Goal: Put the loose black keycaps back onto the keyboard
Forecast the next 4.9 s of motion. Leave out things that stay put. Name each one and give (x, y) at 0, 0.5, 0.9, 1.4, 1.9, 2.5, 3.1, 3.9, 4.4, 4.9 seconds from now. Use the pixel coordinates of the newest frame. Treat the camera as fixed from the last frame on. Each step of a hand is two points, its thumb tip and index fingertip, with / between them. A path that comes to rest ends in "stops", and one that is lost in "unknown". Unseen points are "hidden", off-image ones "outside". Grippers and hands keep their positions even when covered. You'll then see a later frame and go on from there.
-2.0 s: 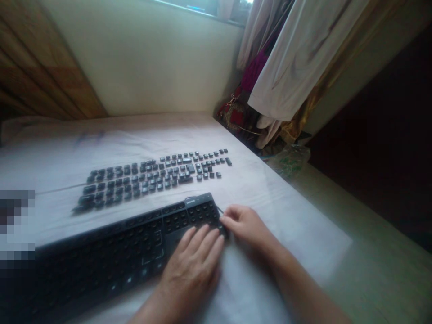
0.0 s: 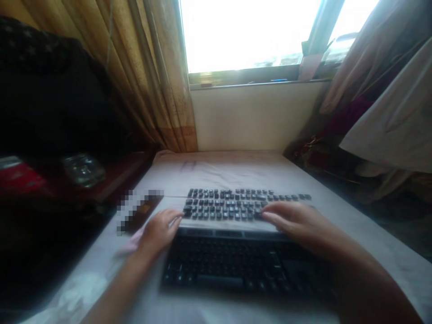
wide black keycap: (187, 215) (187, 215) (187, 215) (187, 215) (187, 215) (187, 215) (186, 213) (193, 220) (198, 230) (181, 255)
right hand: (264, 214)/(260, 219) (259, 217)/(257, 222) (258, 219)/(256, 224) (256, 220)/(254, 226) (253, 221)/(253, 227) (241, 230)/(241, 233) (242, 231)/(242, 233) (216, 236)/(206, 219) (207, 237)/(202, 234) (192, 260)/(190, 257)

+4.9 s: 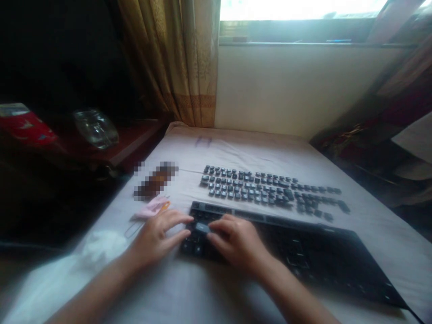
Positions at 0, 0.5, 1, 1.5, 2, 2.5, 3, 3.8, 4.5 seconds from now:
wide black keycap: (202, 229) (193, 237) stops
left hand: (187, 231)/(192, 221) (185, 237)/(192, 232) (185, 237)/(189, 234) (183, 237)/(190, 235) (183, 236)/(189, 234) (184, 236)/(189, 235) (183, 236)/(188, 239) (180, 236)/(184, 241) (179, 233)/(189, 232)
right hand: (211, 234)/(207, 231) (202, 245)/(198, 244) (203, 241)/(197, 235) (204, 242)/(196, 237) (204, 239)/(196, 234) (203, 239)/(196, 241) (203, 242)/(197, 243) (203, 241)/(199, 236) (222, 223)/(217, 224)

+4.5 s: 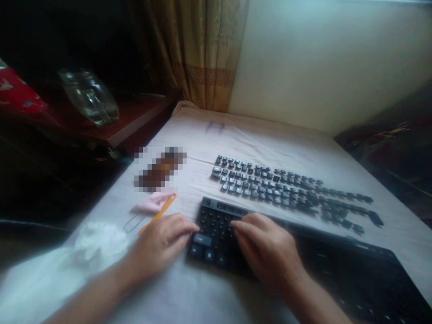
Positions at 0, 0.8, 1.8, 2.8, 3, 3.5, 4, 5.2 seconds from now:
small black keycap: (224, 188) (224, 188) (227, 187) (218, 244) stops
left hand: (187, 233)/(199, 233) (184, 230)/(196, 231) (186, 230)/(196, 229) (202, 256)/(217, 250) (202, 255)/(216, 249) (204, 256)/(217, 251) (205, 256)/(217, 250) (209, 256)/(218, 253)
right hand: (241, 229)/(232, 228) (238, 202)/(232, 203) (225, 188)/(225, 188) (224, 250)/(218, 245) (223, 249)/(217, 245) (222, 247)/(215, 243) (226, 240)/(218, 244) (227, 243)/(220, 249)

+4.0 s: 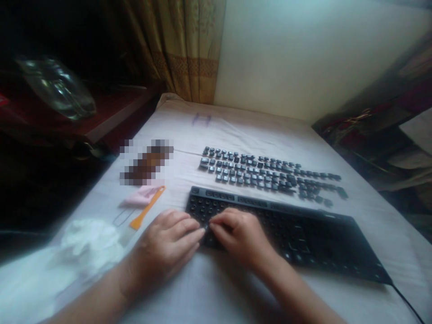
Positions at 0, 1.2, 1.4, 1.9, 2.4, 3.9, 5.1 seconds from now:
small black keycap: (219, 178) (219, 178) (219, 178) (219, 178) (219, 178) (220, 177) (215, 231)
left hand: (195, 238)/(206, 233) (198, 238)/(206, 235) (198, 237)/(206, 235) (199, 237)/(206, 236) (195, 236)/(209, 232) (221, 178)/(220, 168) (204, 236)/(211, 229)
right hand: (214, 224)/(207, 228) (215, 226)/(210, 232) (215, 227)/(209, 234) (219, 222)/(218, 229) (259, 202)/(254, 207) (333, 182)/(312, 187) (224, 232)/(219, 226)

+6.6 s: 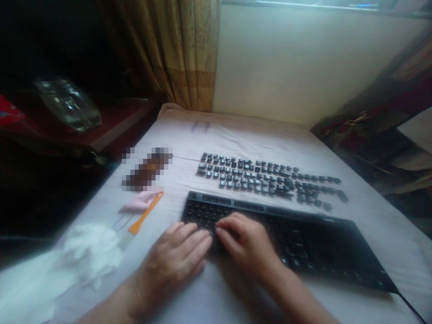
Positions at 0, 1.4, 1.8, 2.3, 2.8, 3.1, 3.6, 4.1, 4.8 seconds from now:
left hand: (203, 254)/(212, 242) (204, 251)/(213, 242) (204, 250)/(213, 242) (213, 249)/(218, 241) (212, 246)/(221, 241) (227, 256)/(232, 243) (228, 254)/(236, 244) (231, 260)/(238, 248) (182, 210)/(191, 208)
right hand: (220, 229)/(215, 233) (243, 215)/(251, 222) (273, 200)/(279, 211) (282, 197)/(285, 207) (285, 198)/(285, 206) (285, 199)/(284, 207) (286, 202)/(285, 209) (281, 201)/(280, 210) (228, 185)/(225, 183)

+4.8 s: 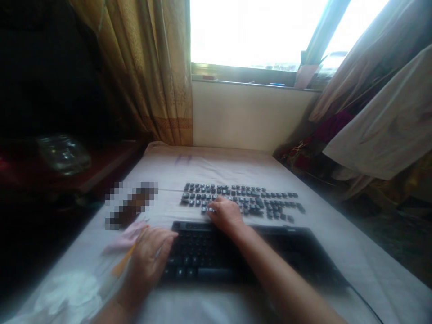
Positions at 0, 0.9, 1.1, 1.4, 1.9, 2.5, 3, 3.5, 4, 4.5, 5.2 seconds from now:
small black keycap: (205, 211) (208, 250) (205, 261) (205, 262) (205, 262) (204, 262) (204, 262) (205, 263) hidden hidden hidden
left hand: (167, 240)/(176, 238) (184, 260)/(192, 257) (192, 275)/(204, 270) (194, 279)/(206, 268) (195, 277)/(205, 266) (195, 278)/(204, 268) (195, 277)/(204, 267) (196, 277)/(203, 269) (196, 275)/(204, 269) (196, 269)/(205, 267) (206, 212)/(204, 204)
right hand: (209, 211)/(207, 210) (211, 251)/(209, 247) (212, 264)/(208, 261) (209, 265)/(207, 263) (210, 264)/(206, 264) (209, 266)/(204, 264) (208, 255)/(207, 261) (207, 257)/(208, 264) (236, 233)/(237, 241) (270, 223)/(269, 230) (317, 197)/(313, 202)

